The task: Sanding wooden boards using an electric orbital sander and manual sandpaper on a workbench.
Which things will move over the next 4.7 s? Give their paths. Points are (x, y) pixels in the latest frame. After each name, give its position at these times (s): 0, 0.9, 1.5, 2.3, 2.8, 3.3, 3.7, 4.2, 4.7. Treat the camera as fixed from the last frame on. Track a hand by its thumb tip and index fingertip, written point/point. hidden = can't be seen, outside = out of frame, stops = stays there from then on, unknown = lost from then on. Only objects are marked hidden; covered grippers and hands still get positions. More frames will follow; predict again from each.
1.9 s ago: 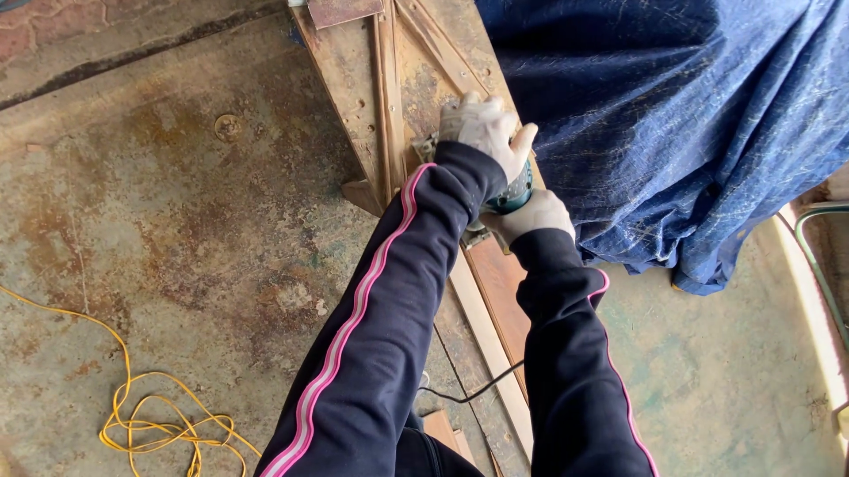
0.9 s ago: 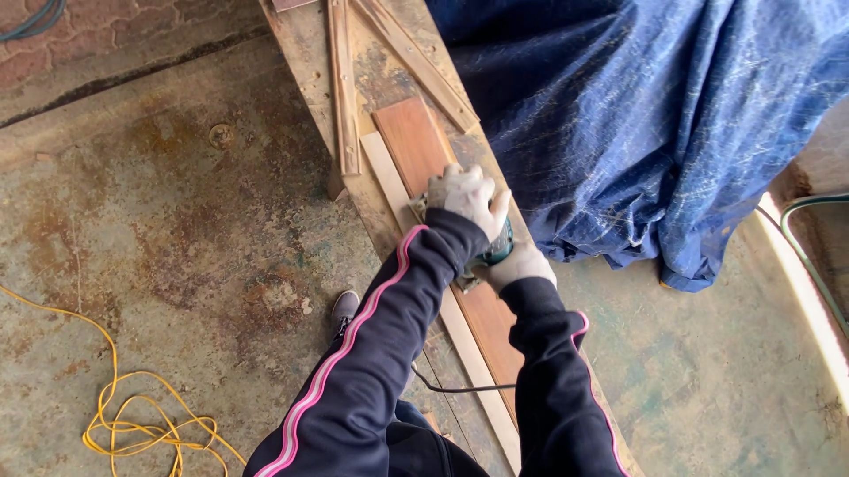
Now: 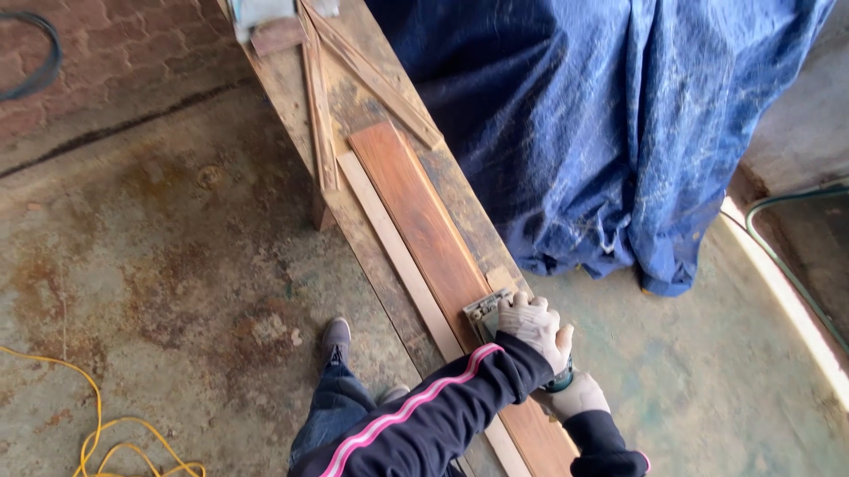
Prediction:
teal electric orbital sander: (535, 356) (455, 219) (401, 116) (459, 204) (526, 318) (513, 315) (449, 217) (469, 259) (531, 357)
left hand: (567, 329)/(545, 319) (467, 167)/(449, 172) (409, 65)/(394, 75) (475, 156)/(455, 158) (553, 277)/(527, 273) (535, 261)/(510, 267) (461, 161)/(445, 179) (478, 198)/(462, 215) (552, 304)/(533, 309)
right hand: (527, 387)/(550, 399) (450, 247)/(469, 244) (391, 144)/(409, 145) (446, 230)/(465, 232) (512, 347)/(533, 356) (501, 343)/(526, 344) (437, 245)/(464, 244) (459, 291)/(485, 291) (520, 388)/(537, 395)

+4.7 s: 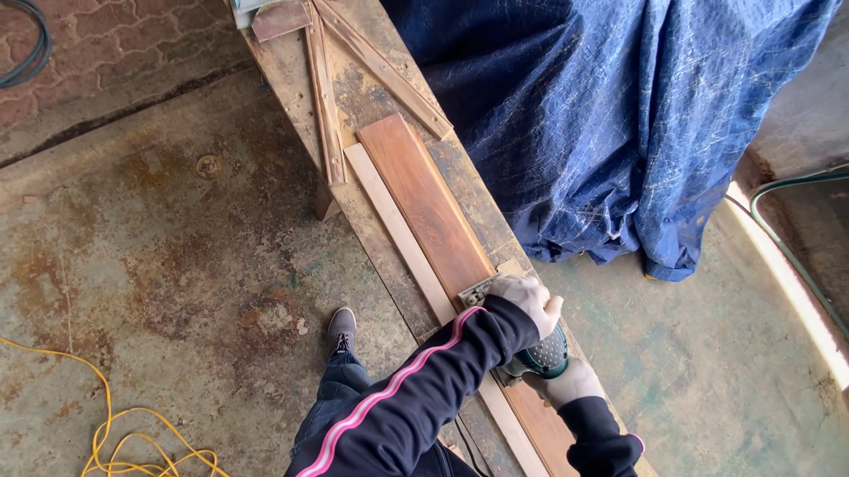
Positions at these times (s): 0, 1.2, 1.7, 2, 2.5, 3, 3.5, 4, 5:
teal electric orbital sander: (535, 346) (410, 188) (417, 187) (470, 271) (525, 380) (494, 312) (427, 187) (413, 174) (471, 305)
left hand: (556, 295)/(536, 300) (433, 147)/(417, 158) (441, 150)/(432, 161) (500, 230)/(481, 238) (558, 332)/(536, 339) (520, 261)/(499, 275) (444, 138)/(429, 158) (432, 127)/(419, 147) (495, 253)/(477, 265)
right hand: (524, 375)/(541, 380) (414, 218)/(425, 219) (424, 220)/(430, 224) (467, 299)/(476, 303) (506, 407)/(526, 413) (481, 345)/(502, 352) (423, 219)/(439, 212) (409, 208)/(427, 208) (457, 330)/(480, 336)

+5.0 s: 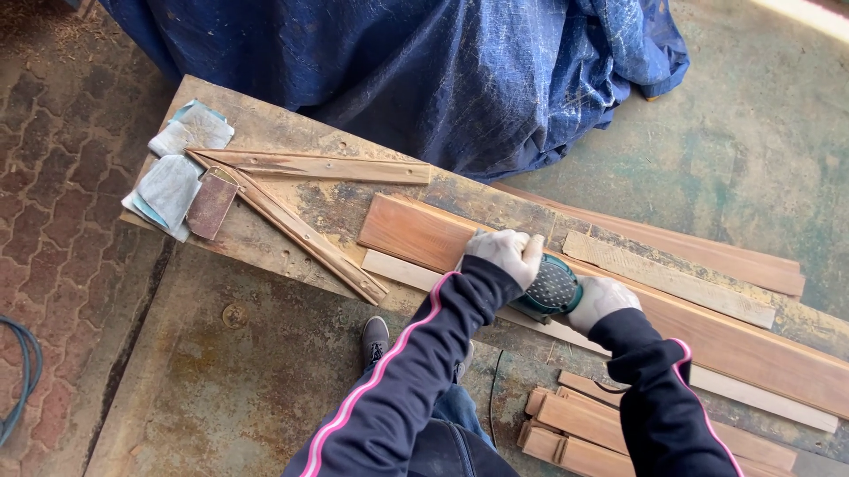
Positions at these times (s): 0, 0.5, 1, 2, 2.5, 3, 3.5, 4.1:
teal electric orbital sander: (545, 286) (426, 237) (445, 245) (661, 321) (564, 283) (460, 239) (584, 276) (646, 303)
left hand: (539, 235)/(527, 251) (410, 184)/(405, 209) (429, 193)/(421, 220) (663, 275)/(642, 286) (559, 235)/(544, 250) (449, 188)/(444, 204) (583, 224)/(567, 240) (646, 253)/(630, 267)
right hand: (547, 312)/(566, 298) (442, 266)/(463, 255) (461, 275)/(480, 263) (655, 349)/(675, 339) (572, 304)/(587, 294) (486, 263)/(492, 251) (585, 308)/(608, 301) (643, 338)/(667, 331)

